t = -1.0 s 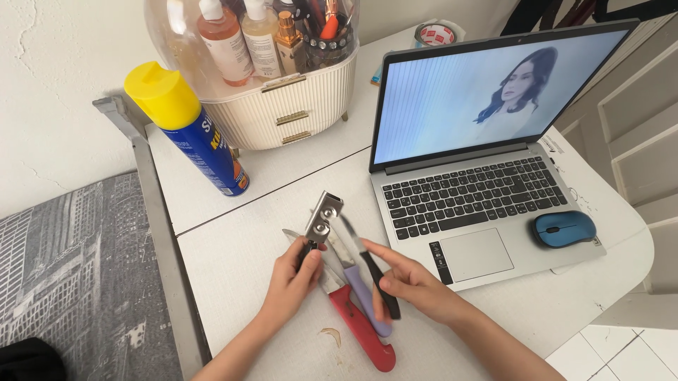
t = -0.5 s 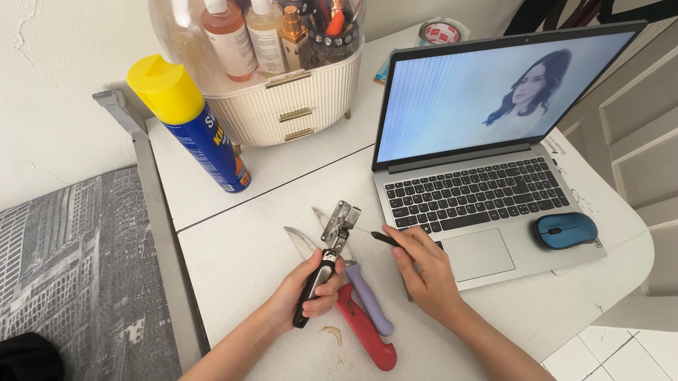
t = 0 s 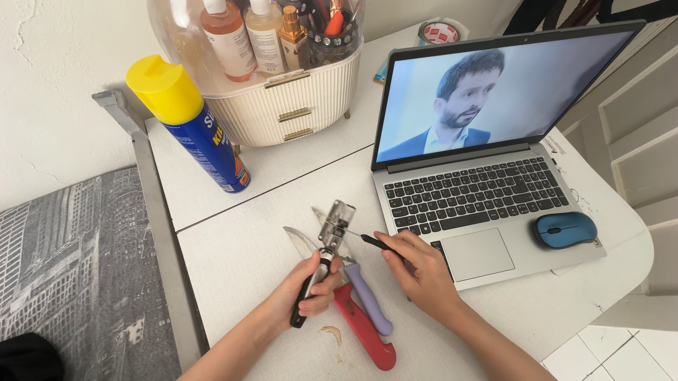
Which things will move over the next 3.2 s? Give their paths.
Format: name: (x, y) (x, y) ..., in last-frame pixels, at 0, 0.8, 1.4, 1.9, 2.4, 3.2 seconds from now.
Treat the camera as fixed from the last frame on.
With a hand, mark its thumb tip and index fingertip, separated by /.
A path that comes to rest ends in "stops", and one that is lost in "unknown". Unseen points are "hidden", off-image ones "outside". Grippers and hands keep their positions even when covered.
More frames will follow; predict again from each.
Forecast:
left hand: (314, 248)/(332, 274) (314, 246)/(323, 270) (315, 246)/(324, 272) (324, 251)/(324, 282) (315, 248)/(318, 278) (317, 248)/(319, 278)
right hand: (386, 254)/(376, 233) (393, 252)/(383, 238) (403, 252)/(409, 238) (395, 258)/(392, 252) (392, 260)/(388, 253) (397, 252)/(394, 240)

